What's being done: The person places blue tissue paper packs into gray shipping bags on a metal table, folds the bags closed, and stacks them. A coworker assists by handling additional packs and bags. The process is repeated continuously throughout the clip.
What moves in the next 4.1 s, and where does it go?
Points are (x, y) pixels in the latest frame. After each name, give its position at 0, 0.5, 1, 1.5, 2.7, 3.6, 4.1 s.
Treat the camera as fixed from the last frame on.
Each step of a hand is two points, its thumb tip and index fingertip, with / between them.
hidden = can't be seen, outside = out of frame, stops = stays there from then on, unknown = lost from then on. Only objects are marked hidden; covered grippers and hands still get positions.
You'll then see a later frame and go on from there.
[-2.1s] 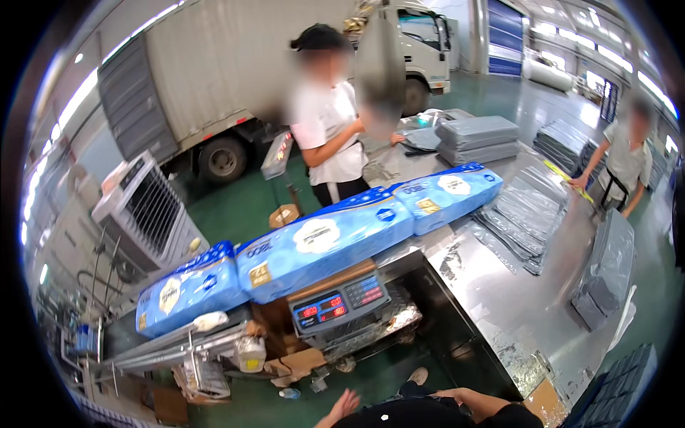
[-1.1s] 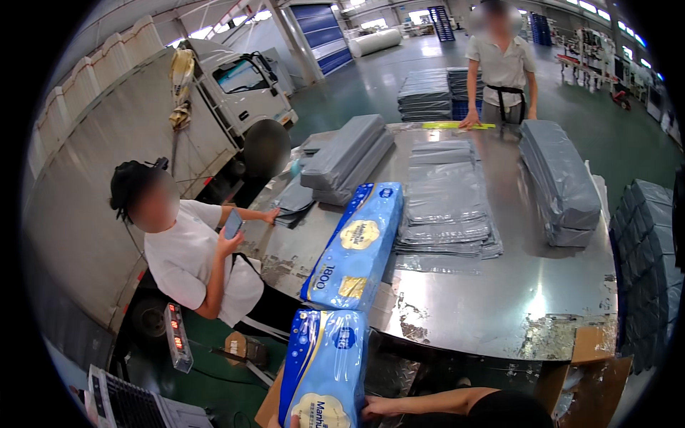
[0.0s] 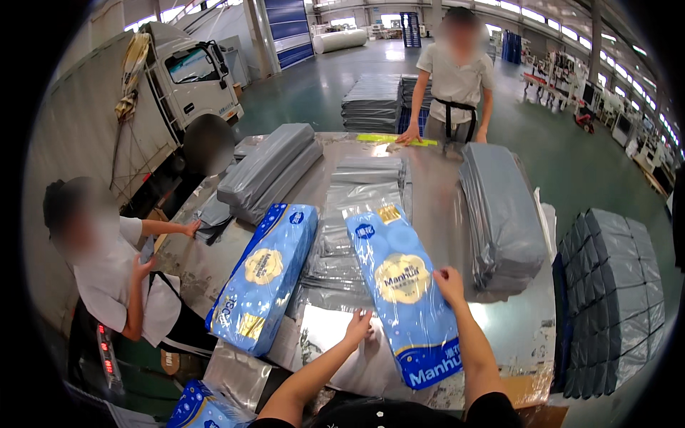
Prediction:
blue tissue paper pack: (406, 293) (393, 299) (378, 308) (357, 292) (365, 303) hidden hidden
gray plastic shipping bag: (348, 225) (364, 213) (360, 212) (352, 201) (361, 217) (381, 276) (379, 275)
left hand: (370, 311)/(361, 310) (343, 246)/(345, 233) (335, 237)/(335, 233) (323, 217)/(321, 215) (329, 276)/(328, 274) (345, 367)/(345, 368) (338, 367)/(342, 366)
right hand: (434, 276)/(439, 276) (425, 298)/(422, 299) (403, 318)/(409, 322) (361, 229)/(365, 220) (394, 275)/(396, 274) (431, 360)/(437, 351) (363, 361)/(364, 357)

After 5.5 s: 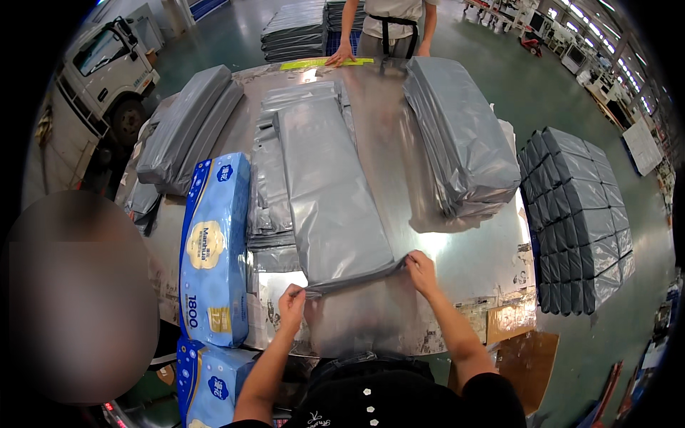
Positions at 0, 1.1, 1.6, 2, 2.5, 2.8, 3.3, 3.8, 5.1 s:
blue tissue paper pack: (212, 394) (212, 394) (228, 397) (207, 327) (412, 188) (443, 265) (374, 282) (350, 249) hidden
gray plastic shipping bag: (332, 198) (471, 110) (474, 105) stops
gray plastic shipping bag: hidden (311, 175) (311, 175) (311, 175) (311, 175) (311, 174) (306, 159) (303, 137) (335, 213)
left hand: (303, 292)/(304, 292) (350, 250)/(337, 219) (186, 395)/(186, 407) outside (248, 243)/(269, 244) (291, 208)/(291, 204) (289, 173)/(282, 171) (276, 163)/(275, 158) (306, 328)/(305, 325)
right hand: (408, 259)/(408, 259) (540, 164)/(544, 159) (302, 389)/(291, 375) (253, 411)/(222, 368) (432, 330)/(456, 253) (455, 287)/(469, 239) (397, 261)/(382, 261) (364, 199)/(371, 194) (370, 316)/(371, 311)

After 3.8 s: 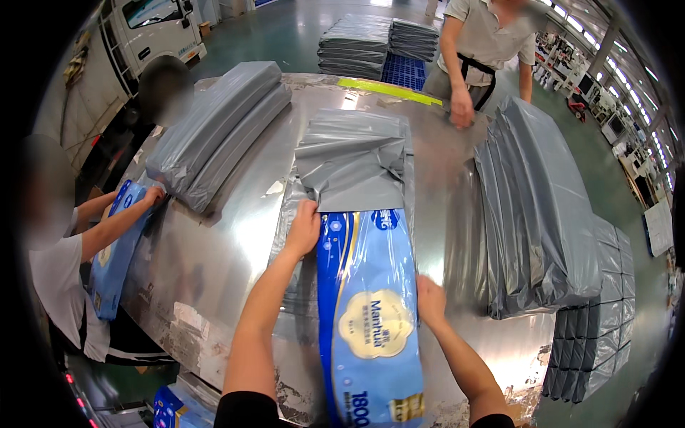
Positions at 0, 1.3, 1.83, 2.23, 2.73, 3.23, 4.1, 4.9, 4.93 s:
gray plastic shipping bag: (353, 182) (373, 292) (377, 293) (376, 310) (374, 276) (378, 275) (374, 284) (364, 250) (360, 251)
left hand: (316, 214)/(316, 206) (309, 398)/(309, 395) (309, 400)/(300, 391) (323, 412)/(327, 405) (338, 385)/(352, 380) (344, 386)/(351, 378) (299, 386)/(314, 383) (310, 341)/(308, 341) (311, 338)/(308, 337)
right hand: (411, 285)/(419, 277) (386, 414)/(390, 410) (324, 415)/(318, 411) outside (371, 407)/(373, 401) (367, 414)/(366, 408) (391, 412)/(384, 407) (408, 341)/(405, 338) (409, 338)/(406, 336)

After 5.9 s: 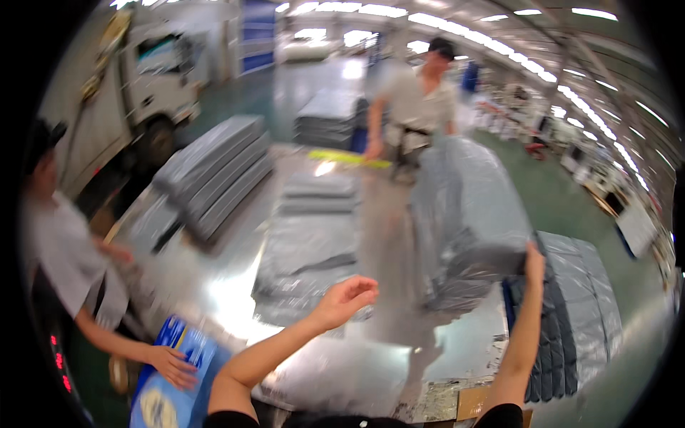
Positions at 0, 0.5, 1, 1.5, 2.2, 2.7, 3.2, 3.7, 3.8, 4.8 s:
blue tissue paper pack: hidden hidden outside (236, 389) (347, 323) (325, 326) (325, 326) (325, 326) (325, 326) (329, 337)
gray plastic shipping bag: (308, 262) (308, 262) (308, 262) (308, 262) (308, 262) (310, 246) (308, 238) (303, 241) (308, 243) (330, 254)
left hand: (368, 298)/(374, 286) (232, 412)/(230, 407) unknown
right hand: (530, 239)/(528, 240) (322, 346)/(321, 343) (288, 415)/(286, 409) (282, 410)/(276, 403) (361, 332)/(375, 312) (368, 300)/(375, 294) (327, 253)/(334, 258) (344, 258)/(345, 251) (348, 273)/(349, 267) (352, 307)/(352, 307)

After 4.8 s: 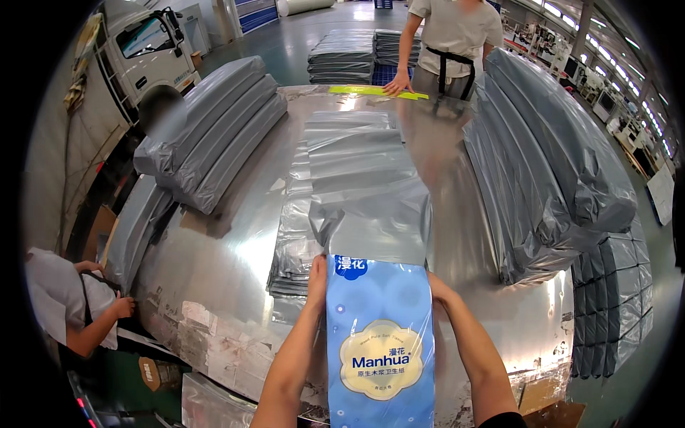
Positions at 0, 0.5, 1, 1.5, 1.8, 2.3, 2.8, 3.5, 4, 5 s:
blue tissue paper pack: (381, 345) (378, 408) (423, 369) hidden hidden hidden hidden hidden hidden hidden
gray plastic shipping bag: (372, 212) (364, 274) (382, 267) (390, 270) (368, 277) (371, 281) (372, 276) (361, 267) (364, 256) (626, 140)
left hand: (318, 261)/(324, 260) (321, 384)/(326, 376) (330, 369)/(329, 366) (358, 392)/(350, 389) (331, 394)/(329, 394) (320, 400)/(326, 398) (363, 392)/(376, 383) (314, 374)/(309, 366) (303, 359)/(302, 359) (624, 215)/(607, 205)
right hand: (406, 282)/(405, 281) (425, 390)/(427, 386) (452, 368)/(450, 373) (388, 379)/(389, 369) (372, 372)/(369, 362) (353, 405)/(354, 401) (454, 408)/(449, 398) (408, 354)/(414, 339) (449, 364)/(449, 360) unknown

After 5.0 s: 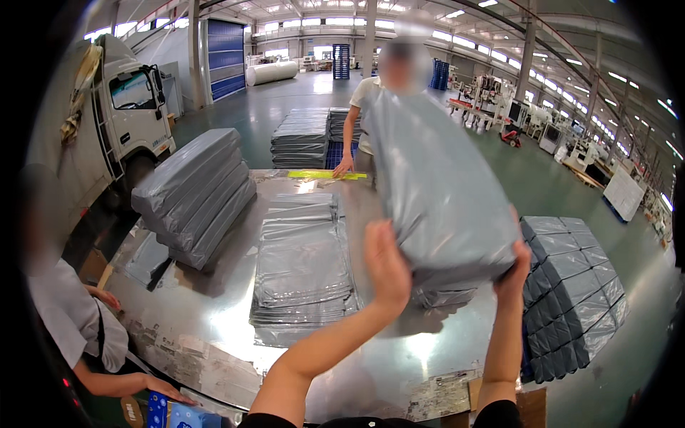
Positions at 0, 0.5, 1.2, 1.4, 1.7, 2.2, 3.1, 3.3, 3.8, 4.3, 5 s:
blue tissue paper pack: hidden hidden hidden hidden hidden hidden hidden hidden hidden outside (352, 262)
gray plastic shipping bag: (441, 193) (421, 193) stops
left hand: (388, 232)/(391, 231) (385, 329)/(382, 325) (299, 416)/(301, 416) (298, 415)/(299, 417) (296, 417)/(295, 417) (303, 417)/(306, 419) outside unknown
right hand: (516, 240)/(502, 213) (463, 243)/(466, 233) (303, 391)/(304, 388) (295, 396)/(301, 394) (295, 396)/(301, 393) (296, 395)/(302, 392) (296, 397)/(302, 394) (296, 396)/(302, 393) (297, 409)/(305, 405) outside (379, 307)/(399, 267)

